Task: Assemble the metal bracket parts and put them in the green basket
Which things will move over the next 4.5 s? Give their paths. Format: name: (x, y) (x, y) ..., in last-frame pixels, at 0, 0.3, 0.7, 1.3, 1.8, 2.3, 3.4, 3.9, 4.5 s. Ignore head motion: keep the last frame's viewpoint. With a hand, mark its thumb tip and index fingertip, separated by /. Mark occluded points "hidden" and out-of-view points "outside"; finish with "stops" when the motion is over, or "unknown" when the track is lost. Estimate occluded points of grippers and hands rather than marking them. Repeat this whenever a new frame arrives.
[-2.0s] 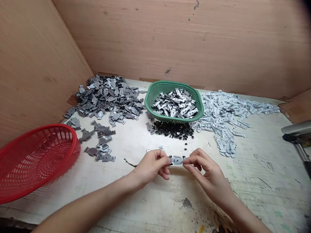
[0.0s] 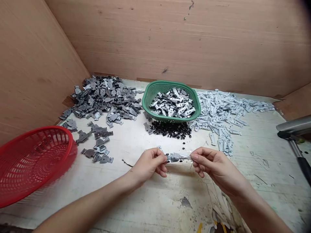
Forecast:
grey metal base plate: (174, 159) (175, 159) (175, 159) (175, 160) (175, 161) (186, 102) hidden hidden hidden
white metal cover plate: (181, 157) (178, 157) (176, 158) (176, 159) (175, 160) (186, 102) hidden hidden hidden
grey metal base plate: hidden hidden hidden hidden hidden (160, 155) (165, 153) (167, 149) (172, 156)
small black wheel axle: hidden hidden hidden hidden hidden (184, 145) (184, 147) (178, 150) (184, 149)
left hand: (169, 156)/(163, 161) (169, 157)/(164, 161) (169, 157)/(164, 161) (170, 158)/(165, 162) (170, 158)/(165, 161) (162, 155)/(156, 145) (161, 157)/(163, 156) (164, 157)/(163, 155) (173, 158)/(176, 156)
right hand: (193, 155)/(193, 160) (188, 155)/(192, 163) (185, 155)/(189, 164) (184, 157)/(184, 166) (183, 160)/(185, 166) (194, 110)/(193, 117) (192, 153)/(186, 158) (183, 152)/(182, 155) (189, 151)/(187, 151)

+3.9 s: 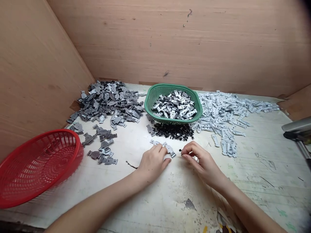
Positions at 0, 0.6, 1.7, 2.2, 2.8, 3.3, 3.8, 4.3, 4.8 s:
grey metal base plate: (170, 150) (175, 157) (176, 165) (179, 161) stops
small black wheel axle: (181, 151) (187, 150) (175, 164) (174, 163) stops
small black wheel axle: hidden hidden hidden hidden (193, 139) (194, 153) (185, 162) stops
white metal cover plate: hidden hidden hidden hidden hidden hidden hidden (223, 149) (201, 152)
left hand: (167, 159)/(166, 157) (176, 159)/(179, 157) (179, 164)/(173, 160) (176, 163)/(169, 157) stops
right hand: (186, 154)/(185, 157) (192, 152)/(190, 152) (183, 165)/(179, 167) (183, 167)/(178, 167) (194, 139)/(195, 140) (196, 154)/(194, 154) (192, 166)/(188, 166) (216, 150)/(214, 148) (211, 154)/(211, 158)

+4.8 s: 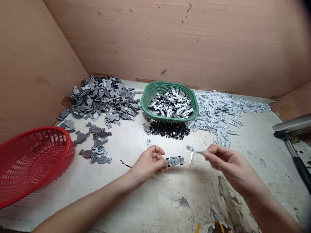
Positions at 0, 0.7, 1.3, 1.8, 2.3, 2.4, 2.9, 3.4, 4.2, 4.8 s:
white metal cover plate: (196, 151) (177, 163) (177, 164) (175, 163) (175, 164) (175, 163) hidden hidden hidden hidden
grey metal base plate: hidden hidden hidden hidden hidden hidden (141, 165) (170, 160) (175, 164) (173, 161)
small black wheel axle: hidden hidden hidden hidden hidden hidden hidden (167, 136) (180, 144) (168, 162)
left hand: (170, 162)/(163, 155) (170, 164)/(165, 157) (170, 163)/(164, 157) (170, 162)/(163, 157) (170, 163)/(163, 157) (171, 163)/(163, 156) (154, 148)/(148, 143) (161, 163)/(165, 162) (170, 162)/(165, 165) (169, 161)/(165, 166)
right hand: (205, 153)/(206, 157) (183, 162)/(190, 168) (184, 163)/(190, 168) (183, 163)/(189, 166) (181, 164)/(185, 167) (181, 165)/(185, 168) (186, 95)/(191, 104) (170, 137)/(170, 140) (184, 145)/(181, 146) (176, 166)/(171, 165)

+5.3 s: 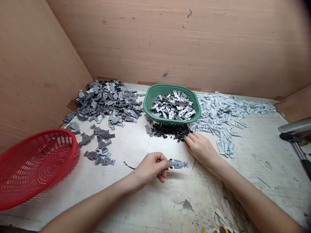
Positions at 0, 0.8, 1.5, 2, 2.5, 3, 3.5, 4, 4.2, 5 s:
small black wheel axle: hidden (188, 149) (191, 159) (184, 168) (185, 169) (186, 166) (185, 166) (185, 167) (185, 167) (186, 169)
white metal cover plate: hidden hidden hidden hidden hidden (222, 145) (217, 150) (181, 166) stops
right hand: (189, 141)/(187, 145) (192, 149)/(189, 150) (194, 161)/(195, 163) (190, 171)/(188, 175) (190, 176)/(188, 176) (226, 151)/(220, 146) (226, 158)/(226, 162) (190, 166)/(194, 173) (189, 165)/(193, 173) (189, 169)/(189, 174)

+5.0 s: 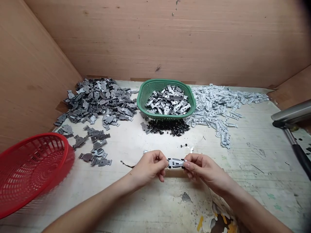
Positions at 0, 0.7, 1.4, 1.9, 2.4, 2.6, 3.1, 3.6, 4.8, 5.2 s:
grey metal base plate: hidden (145, 157) (158, 162) (173, 160) (168, 157) (170, 157) (172, 157) (172, 159) (169, 155) (168, 153)
small black wheel axle: hidden (184, 145) (179, 150) (174, 155) (166, 157) (165, 157) (164, 158) (165, 159) (162, 155) (162, 155)
left hand: (170, 162)/(165, 165) (149, 161)/(144, 157) (160, 160)/(155, 153) (171, 161)/(164, 160) (166, 156)/(165, 162) (165, 157)/(163, 162) (163, 158)/(161, 162) (164, 160)/(163, 162) (161, 156)/(159, 158) (161, 156)/(159, 158)
right hand: (185, 163)/(186, 168) (182, 94)/(186, 101) (192, 149)/(185, 153) (179, 152)/(175, 154) (172, 160)/(168, 162) (175, 152)/(171, 151) (169, 133)/(169, 136) (183, 154)/(181, 155) (182, 164)/(181, 166) (186, 156)/(182, 154)

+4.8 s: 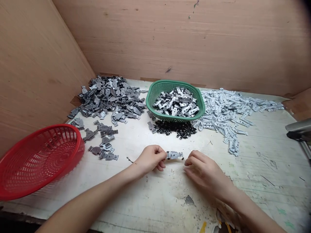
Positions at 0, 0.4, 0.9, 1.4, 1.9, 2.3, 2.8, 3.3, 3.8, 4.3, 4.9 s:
grey metal base plate: (174, 155) (174, 154) (174, 156) (174, 156) (175, 157) (174, 157) (178, 161) (175, 156) (177, 160) stops
small black wheel axle: (183, 159) (183, 159) (189, 156) (188, 153) (181, 157) (180, 157) (185, 165) (190, 164) (186, 160) stops
white metal cover plate: hidden hidden hidden hidden hidden hidden hidden hidden hidden (235, 146) (230, 149)
right hand: (188, 166)/(186, 168) (192, 158)/(188, 157) (192, 156)/(192, 160) (191, 158)/(189, 157) (184, 161)/(181, 162) (204, 144)/(199, 142) (219, 147)/(210, 142) (192, 170)/(187, 174) (188, 163)/(184, 165) (233, 150)/(224, 147) (203, 149)/(196, 149)

